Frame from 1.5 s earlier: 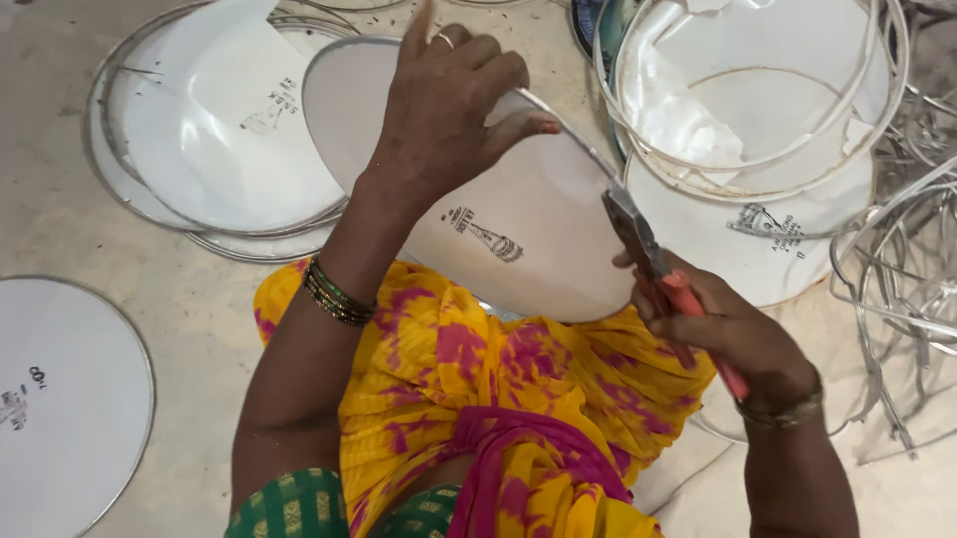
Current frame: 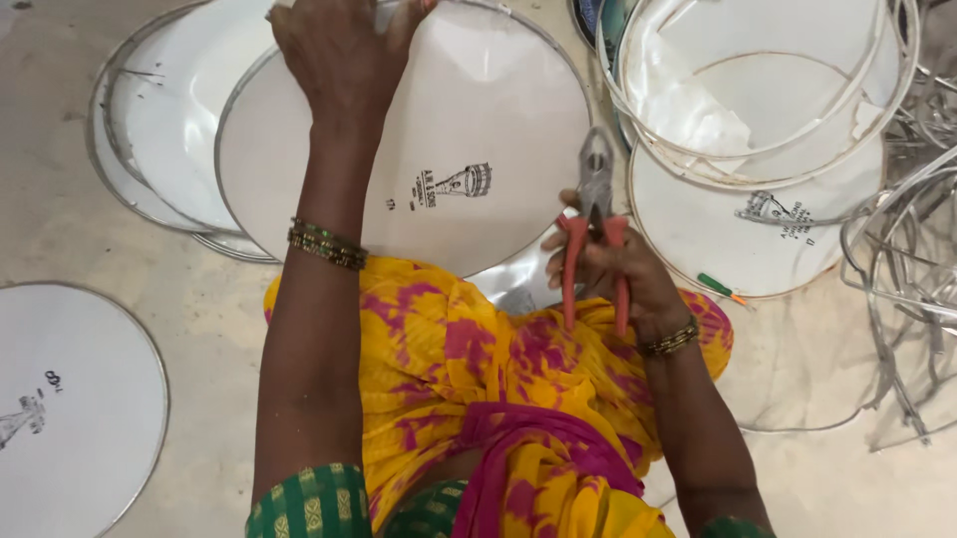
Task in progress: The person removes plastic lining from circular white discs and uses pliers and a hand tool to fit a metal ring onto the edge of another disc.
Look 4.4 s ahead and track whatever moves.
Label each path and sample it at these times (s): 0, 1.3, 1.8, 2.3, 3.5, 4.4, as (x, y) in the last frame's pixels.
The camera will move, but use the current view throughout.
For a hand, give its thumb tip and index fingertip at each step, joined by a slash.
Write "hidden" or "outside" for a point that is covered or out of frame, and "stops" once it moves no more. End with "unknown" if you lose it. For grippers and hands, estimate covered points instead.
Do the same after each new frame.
white metal-rimmed disc with logo: (407, 142) (379, 133) (422, 170) (433, 201) (580, 83) (480, 179)
red-handled pliers: (595, 221) (637, 196) (655, 237) stops
long red-handled screwdriver: hidden (581, 247) hidden hidden (708, 92) (776, 111)
left hand: (423, 2)/(370, 17) (342, 38)/(285, 63) (417, 85)/(352, 99) (444, 146)/(370, 140) (548, 195)/(541, 183) (525, 146)/(505, 103)
right hand: (592, 254)/(568, 204) (638, 192)/(652, 193) (539, 223)/(544, 204) (547, 214)/(552, 193) (627, 181)/(621, 170) (628, 208)/(659, 184)

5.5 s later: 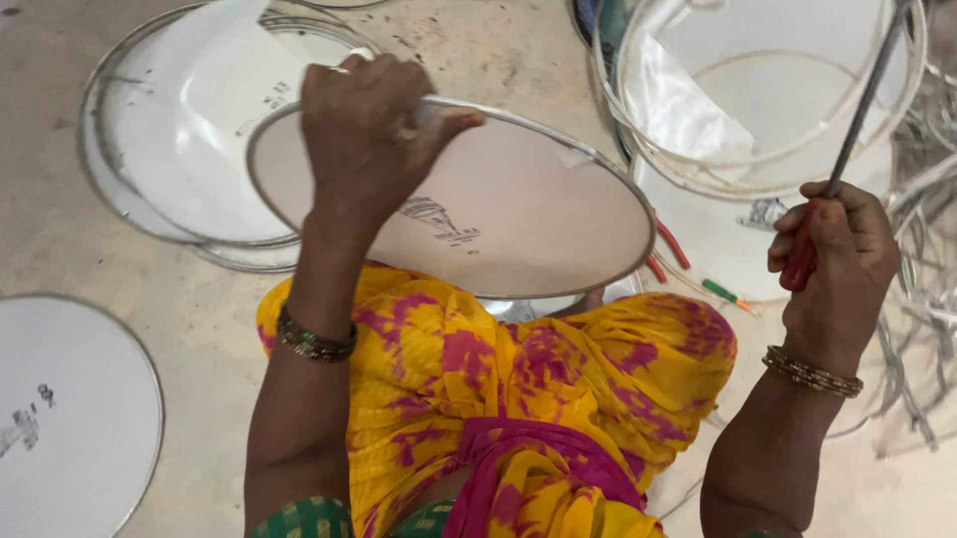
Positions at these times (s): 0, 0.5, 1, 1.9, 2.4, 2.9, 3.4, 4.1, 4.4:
white metal-rimmed disc with logo: (452, 197) (426, 192) (406, 188) (561, 101) (574, 130) (501, 207) (507, 209) stops
long red-handled screwdriver: (849, 142) (822, 350) (808, 372) stops
small green and orange screwdriver: (730, 296) (730, 296) (730, 296) (656, 169) (638, 170) (689, 170) (700, 162) (643, 172) (636, 166)
right hand: (828, 204)/(808, 202) (793, 374)/(792, 374) (719, 311)/(729, 300) (654, 199)/(659, 155) (620, 203)/(638, 152) (666, 190)/(673, 152) (686, 178)/(700, 144) (650, 195)/(657, 164) (644, 194)/(645, 160)

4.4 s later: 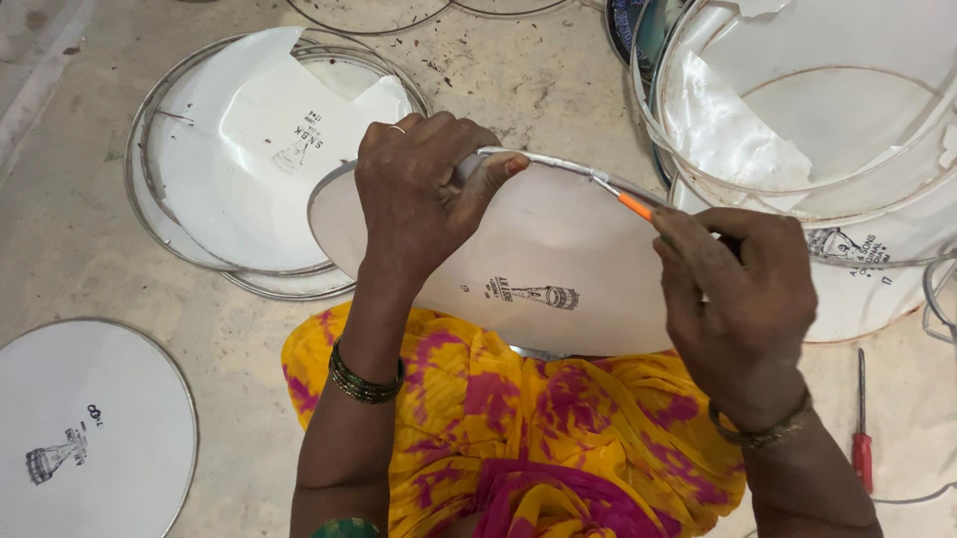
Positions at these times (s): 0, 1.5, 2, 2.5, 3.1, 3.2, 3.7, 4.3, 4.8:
white metal-rimmed disc with logo: (516, 254) (515, 267) (510, 267) (504, 263) (496, 253) (495, 254) (498, 262) (507, 288) (489, 273)
small green and orange screwdriver: (653, 215) (694, 236) (688, 233) (670, 218) (629, 209) (645, 213) (646, 202) (640, 208) (614, 225)
left hand: (527, 159)/(485, 161) (527, 177)/(498, 172) (527, 177)/(498, 171) (509, 176)/(489, 170) (493, 164)/(475, 157) (491, 163)/(474, 157) (520, 191)/(473, 173) (508, 224)/(460, 205) (481, 200)/(433, 196)
right hand: (664, 243)/(663, 212) (699, 253)/(696, 214) (691, 252)/(688, 209) (681, 238)/(676, 203) (637, 230)/(635, 187) (639, 229)/(630, 188) (644, 214)/(636, 178) (644, 222)/(622, 200) (607, 245)/(604, 206)

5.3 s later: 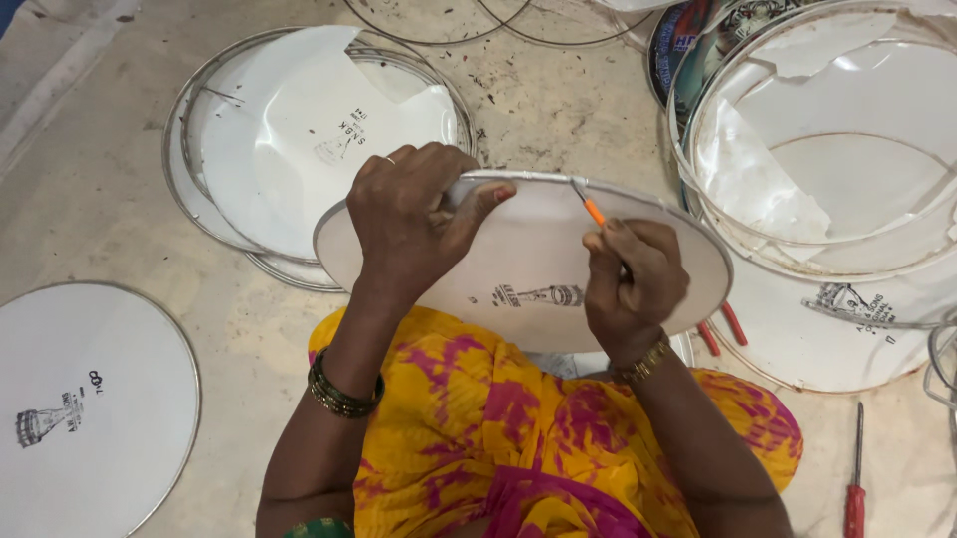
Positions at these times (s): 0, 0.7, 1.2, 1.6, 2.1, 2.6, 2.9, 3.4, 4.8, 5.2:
white metal-rimmed disc with logo: (523, 262) (524, 277) (526, 271) (528, 282) (517, 265) (512, 262) (524, 277) (523, 282) (523, 274) (565, 282)
small green and orange screwdriver: (604, 223) (634, 226) (621, 210) (642, 207) (599, 205) (646, 212) (611, 217) (605, 222) (581, 220) (571, 215)
left hand: (516, 187)/(463, 185) (516, 198)/(467, 195) (511, 181)/(456, 188) (511, 196)/(457, 195) (495, 173)/(445, 182) (474, 169)/(432, 172) (487, 186)/(441, 187) (490, 194)/(441, 194) (476, 188)/(435, 189) (475, 199)/(443, 203)
right hand: (596, 230)/(610, 226) (636, 244)/(645, 230) (621, 238)/(631, 213) (648, 227)/(648, 199) (595, 222)/(607, 210) (635, 226)/(653, 217) (612, 239)/(618, 213) (608, 247)/(613, 223) (579, 240)/(588, 224) (574, 249)/(575, 223)

